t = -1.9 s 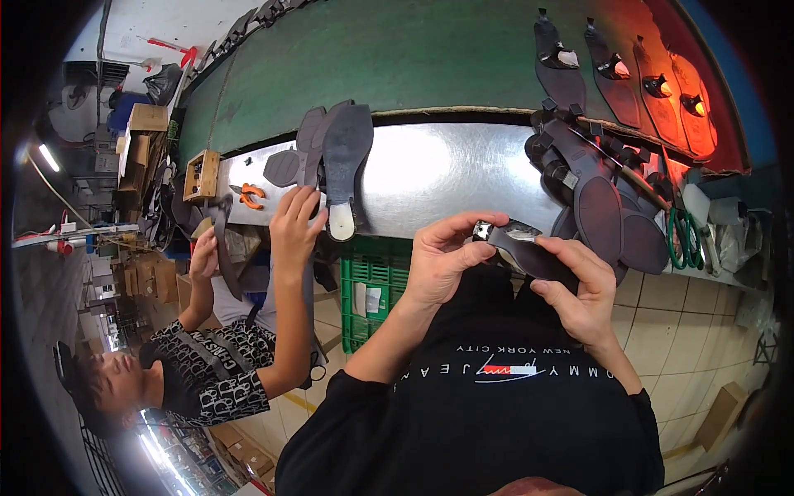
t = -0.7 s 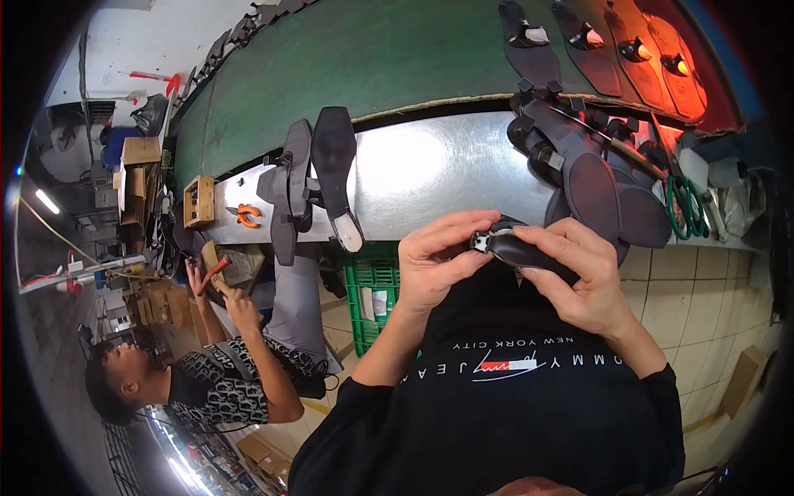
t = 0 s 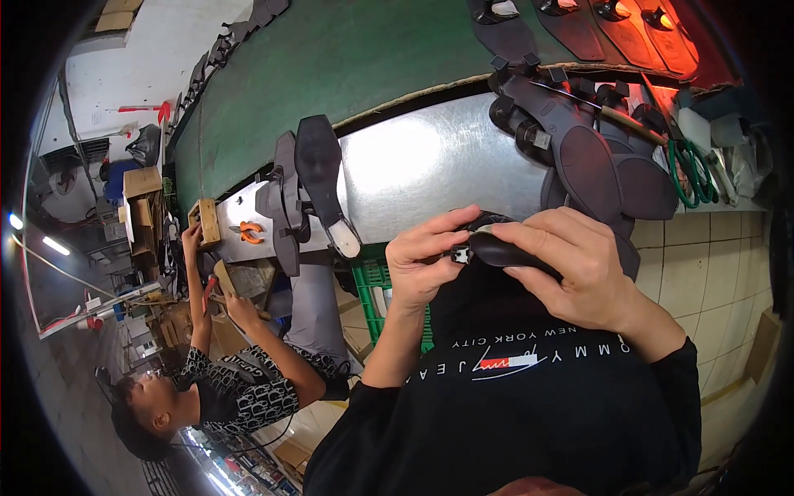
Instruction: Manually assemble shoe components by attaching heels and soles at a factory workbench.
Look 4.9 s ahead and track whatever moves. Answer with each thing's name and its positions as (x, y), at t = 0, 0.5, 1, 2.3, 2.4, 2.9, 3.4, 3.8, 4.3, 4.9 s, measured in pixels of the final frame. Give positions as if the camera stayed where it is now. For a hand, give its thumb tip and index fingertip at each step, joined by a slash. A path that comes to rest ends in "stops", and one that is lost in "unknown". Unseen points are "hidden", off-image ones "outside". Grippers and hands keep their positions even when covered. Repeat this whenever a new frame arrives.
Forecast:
black shoe sole: (511, 254) (507, 251) (511, 232) (520, 238) (518, 233) (490, 242) (465, 248) (469, 253) (463, 252) (436, 156)
black shoe heel: (471, 246) (482, 246) (486, 222) (485, 225) (483, 219) (459, 246) (442, 260) (449, 272) (443, 278) (406, 229)
thin metal rod tool with brown handle: (605, 112) (605, 112) (605, 112) (605, 112) (605, 112) (605, 112) (605, 112) (605, 112) (605, 112) (570, 101)
left hand: (462, 263)/(466, 233) (465, 267)/(481, 243) (469, 235)/(482, 196) (479, 238)/(488, 199) (478, 235)/(487, 195) (456, 223)/(460, 188) (438, 229)/(461, 227) (456, 248)/(465, 239) (455, 252)/(456, 247) (393, 217)/(402, 200)
right hand: (521, 266)/(509, 231) (521, 264)/(507, 232) (520, 245)/(514, 231) (519, 265)/(517, 248) (518, 262)/(517, 247) (506, 272)/(498, 256) (477, 251)/(486, 242) (482, 255)/(490, 247) (477, 253)/(482, 244) (580, 108)/(572, 93)

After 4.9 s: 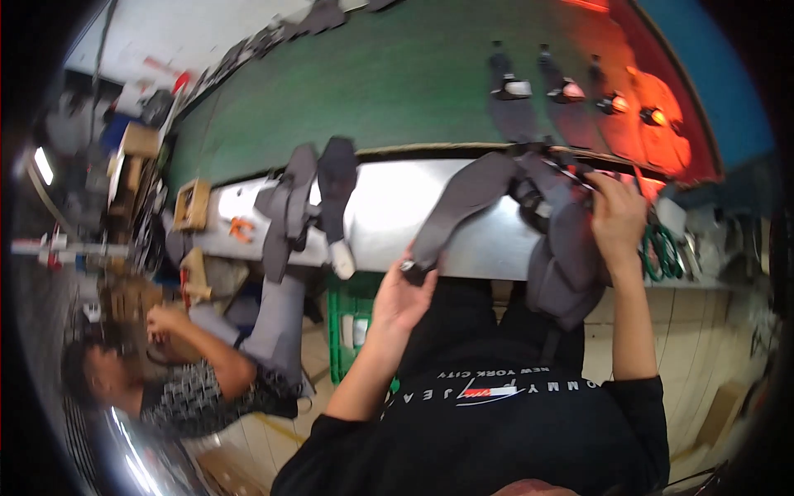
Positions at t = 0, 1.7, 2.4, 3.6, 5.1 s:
black shoe sole: (462, 205) (525, 239) (518, 234) (456, 207) (343, 200)
black shoe heel: (414, 268) (449, 278) (440, 277) (447, 274) hidden
thin metal rod tool with brown handle: (586, 182) (490, 283) (473, 296) (479, 298) (580, 190)
left hand: (406, 254)/(415, 238) (408, 237)/(458, 255) (398, 229)/(445, 254) (409, 216)/(465, 237) (332, 116)/(313, 97)
right hand: (602, 193)/(600, 179) (486, 292)/(473, 262) (473, 304)/(474, 299) (477, 310)/(480, 309) (544, 229)/(542, 197)

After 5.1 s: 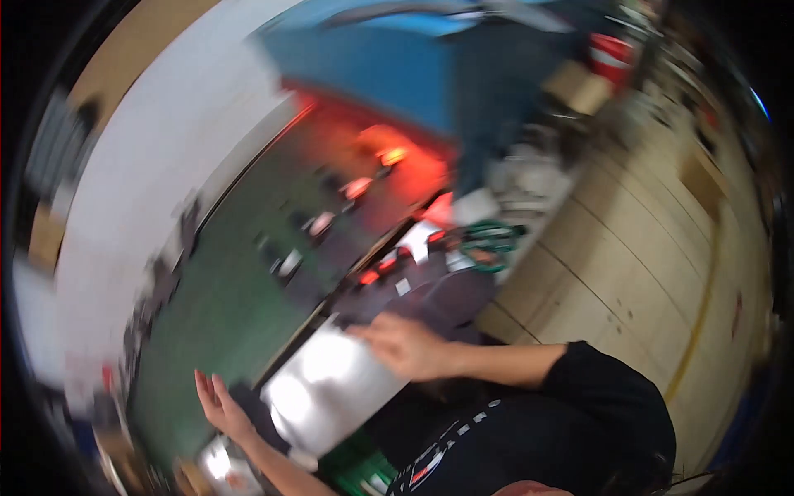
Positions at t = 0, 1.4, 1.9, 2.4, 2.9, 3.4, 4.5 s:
black shoe sole: (292, 275) (304, 400) (398, 345) (392, 387) (392, 390) (395, 396) (400, 389)
black shoe heel: (285, 263) (285, 382) (359, 393) (355, 401) (357, 403) (361, 406) (374, 396)
left hand: (216, 375)/(198, 367) (276, 388)/(269, 369) (360, 403)/(346, 389) (359, 412)/(342, 395) (363, 413)/(345, 396) (368, 418)/(350, 400) (373, 413)/(362, 385)
right hand: (377, 346)/(355, 330) (350, 357)/(359, 349) (399, 379)/(397, 345) (404, 404)/(373, 379) (405, 404)/(376, 384) (403, 401)/(373, 388) (399, 398)/(382, 388)

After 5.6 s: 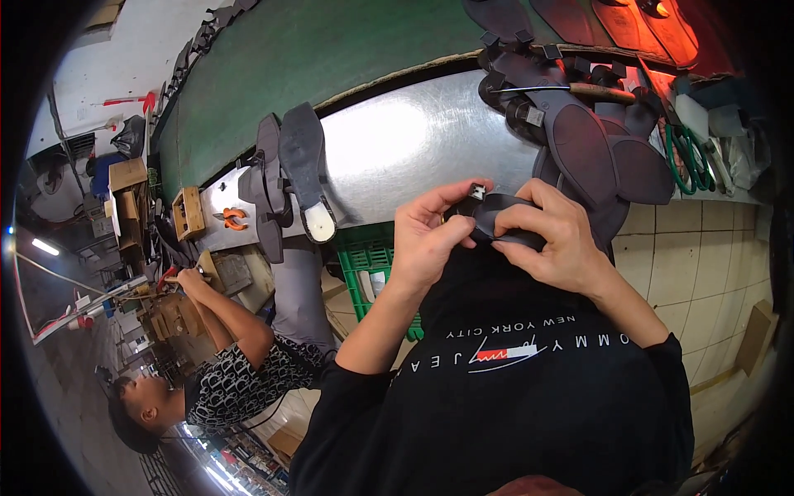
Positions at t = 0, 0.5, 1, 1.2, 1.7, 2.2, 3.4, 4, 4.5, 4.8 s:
black shoe sole: (509, 219) (502, 226) (496, 231) (496, 231) (490, 236) (475, 138) (497, 113) (527, 135) (532, 146) (514, 124)
black shoe heel: (474, 205) (468, 234) (466, 247) (466, 247) (457, 257) (413, 221) (450, 218) (445, 210) (434, 213) (431, 204)
thin metal rod tool with brown handle: (571, 88) (571, 88) (571, 88) (571, 88) (571, 88) (575, 77) (491, 196) (479, 215) (480, 215) (459, 272)
left hand: (467, 222)/(475, 180) (457, 205)/(479, 193) (475, 224)/(488, 208) (477, 221)/(484, 209) (479, 232)/(481, 225) (398, 205)/(405, 186) (430, 172)/(448, 176) (386, 168)/(445, 180) (352, 177)/(427, 188) (357, 171)/(420, 178)
right hand: (506, 248)/(508, 229) (513, 230)/(517, 212) (507, 235)/(518, 225) (505, 231)/(511, 212) (500, 242)/(505, 235) (567, 90)/(560, 79) (499, 201)/(482, 189) (484, 221)/(466, 188) (489, 221)/(480, 225) (469, 264)/(464, 264)

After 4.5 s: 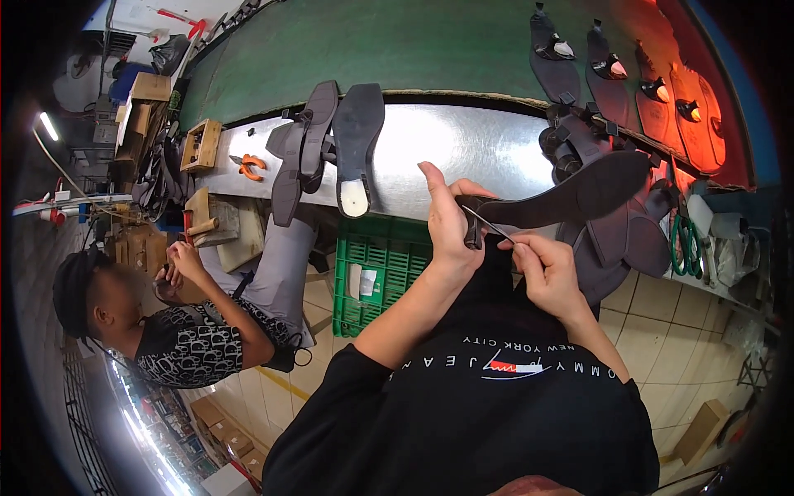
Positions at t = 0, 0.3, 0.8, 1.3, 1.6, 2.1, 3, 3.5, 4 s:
black shoe sole: (568, 198) (557, 175) (489, 120) (493, 136) (507, 151) (509, 151) (341, 111) stops
black shoe heel: (473, 226) (469, 218) (488, 224) (480, 216) (496, 214) (500, 212) (321, 161) stops
thin metal rod tool with brown handle: (511, 241) (480, 285) (512, 237) (496, 264) (514, 205) (505, 208) (652, 197) (629, 188) (635, 233)
black shoe sole with attached heel: (605, 223) (605, 223) (605, 223) (605, 223) (605, 223) (605, 223) (605, 223) (604, 187) (585, 227)
left hand: (416, 167)/(478, 202) (417, 164)/(471, 191) (440, 164)/(504, 170) (444, 162)/(498, 183) (485, 188)/(509, 199) (483, 185)/(497, 189) (543, 166)/(534, 140) (540, 174)/(537, 164) (517, 109)/(526, 87)
right hand: (518, 248)/(509, 249) (492, 280)/(488, 278) (515, 245)/(515, 248) (508, 267)/(509, 269) (499, 236)/(504, 186) (493, 226)/(489, 184) (651, 209)/(647, 186) (609, 202)/(626, 192) (606, 241)/(607, 227)

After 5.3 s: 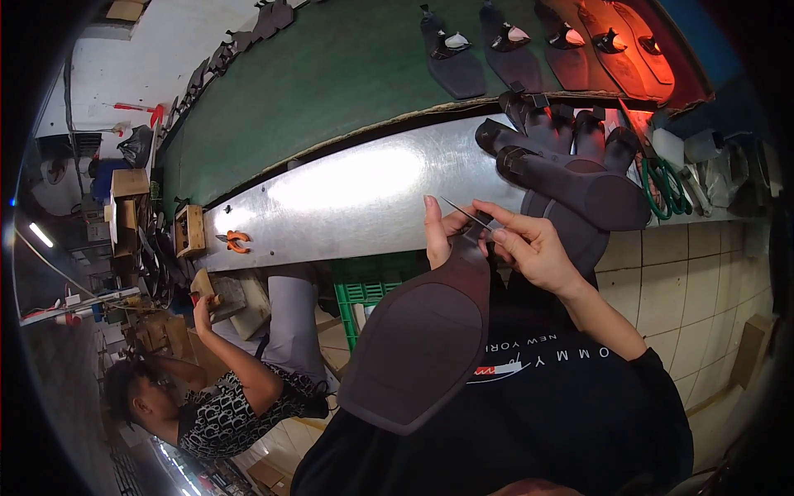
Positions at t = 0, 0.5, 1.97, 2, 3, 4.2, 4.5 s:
thin metal rod tool with brown handle: (491, 229) (494, 230) (486, 239) (485, 239) (486, 229) (459, 196) (463, 175)
black shoe sole with attached heel: (432, 316) (413, 307) (379, 237) (376, 243) (445, 320) (449, 272) (379, 212)
left hand: (424, 200)/(486, 207) (424, 204)/(491, 220) (440, 205)/(479, 201) (438, 205)/(479, 200) (436, 217)/(474, 214) (428, 206)/(445, 195) (348, 199)/(349, 184)
right hand: (499, 234)/(478, 203) (501, 235)/(481, 207) (494, 242)/(484, 198) (494, 242)/(483, 198) (488, 234)/(472, 211) (461, 198)/(444, 192) (449, 162)/(432, 157)

